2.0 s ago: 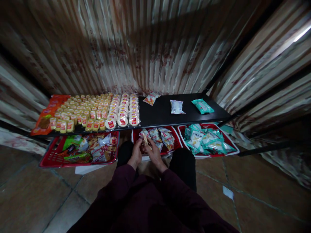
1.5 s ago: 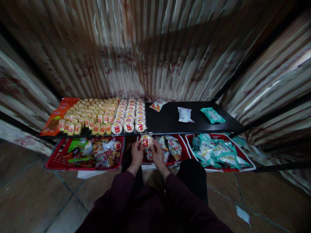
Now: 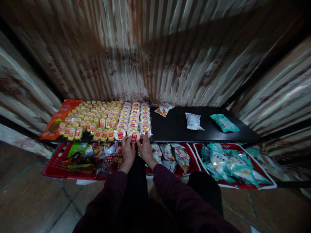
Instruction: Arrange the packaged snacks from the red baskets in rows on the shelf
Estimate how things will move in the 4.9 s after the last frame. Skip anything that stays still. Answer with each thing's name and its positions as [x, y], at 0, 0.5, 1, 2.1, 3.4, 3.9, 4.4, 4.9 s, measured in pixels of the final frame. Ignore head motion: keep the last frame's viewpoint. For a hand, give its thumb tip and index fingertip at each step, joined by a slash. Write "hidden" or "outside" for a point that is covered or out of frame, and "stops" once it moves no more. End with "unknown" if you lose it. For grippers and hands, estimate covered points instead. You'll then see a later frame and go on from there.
left hand: [132, 142]/[131, 136] [131, 142]/[131, 136] [134, 141]/[135, 135] [135, 139]/[134, 131] [138, 140]/[135, 132] [131, 143]/[126, 136] [128, 142]/[126, 134] [133, 140]/[129, 134]
right hand: [139, 140]/[140, 134] [138, 143]/[135, 135] [142, 142]/[139, 135] [144, 134]/[145, 127] [144, 134]/[146, 126] [148, 136]/[149, 129] [145, 135]/[148, 128] [144, 135]/[148, 128]

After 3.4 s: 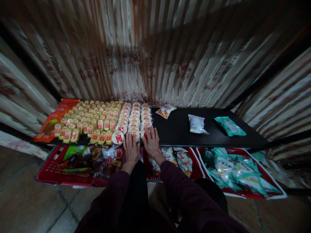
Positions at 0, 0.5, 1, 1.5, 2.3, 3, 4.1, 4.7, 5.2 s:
left hand: [138, 144]/[135, 135] [130, 147]/[126, 139] [127, 145]/[125, 137] [132, 144]/[128, 137] [131, 137]/[125, 132] [131, 137]/[128, 131] [133, 137]/[129, 130] [134, 139]/[129, 132] [144, 153]/[144, 145]
right hand: [144, 138]/[147, 129] [148, 140]/[150, 131] [146, 139]/[149, 131] [144, 138]/[149, 130] [145, 138]/[149, 131] [145, 138]/[148, 131] [145, 136]/[148, 129] [146, 136]/[150, 128] [153, 147]/[154, 138]

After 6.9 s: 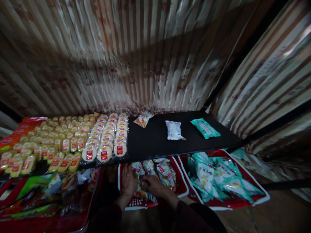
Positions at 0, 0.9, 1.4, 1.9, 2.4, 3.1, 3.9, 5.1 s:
white and orange snack bag with striped edges: [138, 175] [140, 181] [141, 189] [147, 170] [152, 170] [150, 144] [147, 138] [146, 129]
left hand: [132, 174]/[132, 165] [136, 173]/[137, 168] [140, 183]/[144, 186] [139, 162]/[138, 162] [140, 160]/[139, 159] [141, 136]/[140, 130] [145, 136]/[142, 129] [143, 135]/[136, 129]
right hand: [144, 185]/[141, 187] [146, 179]/[144, 179] [150, 187]/[149, 187] [165, 170]/[157, 169] [163, 164]/[157, 158] [156, 148]/[152, 138] [152, 135]/[149, 132] [157, 132]/[152, 129]

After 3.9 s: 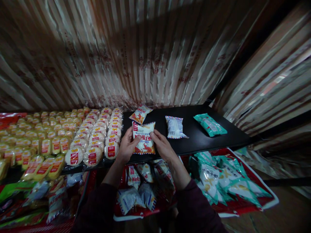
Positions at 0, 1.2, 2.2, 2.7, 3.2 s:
white and orange snack bag with striped edges: [143, 138] [142, 126] [134, 128] [136, 127] [140, 126]
left hand: [141, 136]/[137, 126] [138, 134]/[131, 126] [128, 130]/[134, 127] [126, 129]/[136, 126] [136, 133]/[133, 126]
right hand: [150, 134]/[146, 130] [156, 131]/[150, 126] [132, 148]/[138, 129] [135, 144]/[141, 128] [144, 136]/[144, 129]

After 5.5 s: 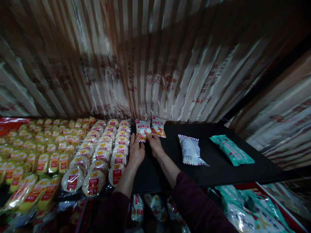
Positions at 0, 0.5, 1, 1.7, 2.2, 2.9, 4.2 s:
white and orange snack bag with striped edges: [143, 130] [141, 127] [138, 126] [138, 126] [137, 126] [138, 127] [139, 127]
white and orange snack bag with striped edges: [158, 126] [158, 126] [158, 126] [158, 126] [158, 126] [158, 126] [164, 153]
left hand: [141, 144]/[140, 134] [141, 146]/[142, 135] [141, 145]/[140, 136] [140, 145]/[140, 135] [140, 145]/[139, 134] [141, 145]/[142, 135] [155, 160]/[154, 149]
right hand: [147, 133]/[147, 135] [146, 131]/[147, 128] [144, 129]/[144, 125] [144, 130]/[144, 123] [143, 130]/[144, 122] [150, 132]/[153, 125] [164, 164]/[167, 153]

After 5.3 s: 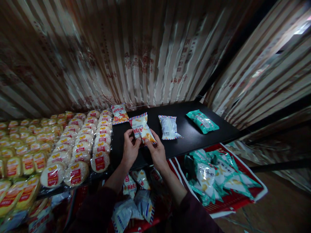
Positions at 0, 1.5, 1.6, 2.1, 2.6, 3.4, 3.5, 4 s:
white and orange snack bag with striped edges: [142, 129] [136, 132] [135, 132] [137, 131] [138, 131] [139, 129] [139, 129] [142, 127]
left hand: [140, 138]/[134, 131] [132, 136]/[138, 132] [132, 135]/[138, 131] [132, 136]/[138, 132] [134, 137]/[139, 132] [133, 136]/[137, 130] [135, 136]/[137, 129] [140, 137]/[138, 129]
right hand: [146, 139]/[149, 130] [141, 146]/[141, 133] [141, 145]/[141, 133] [144, 145]/[141, 134] [145, 145]/[143, 134] [138, 146]/[146, 130] [137, 147]/[146, 130] [143, 141]/[147, 131]

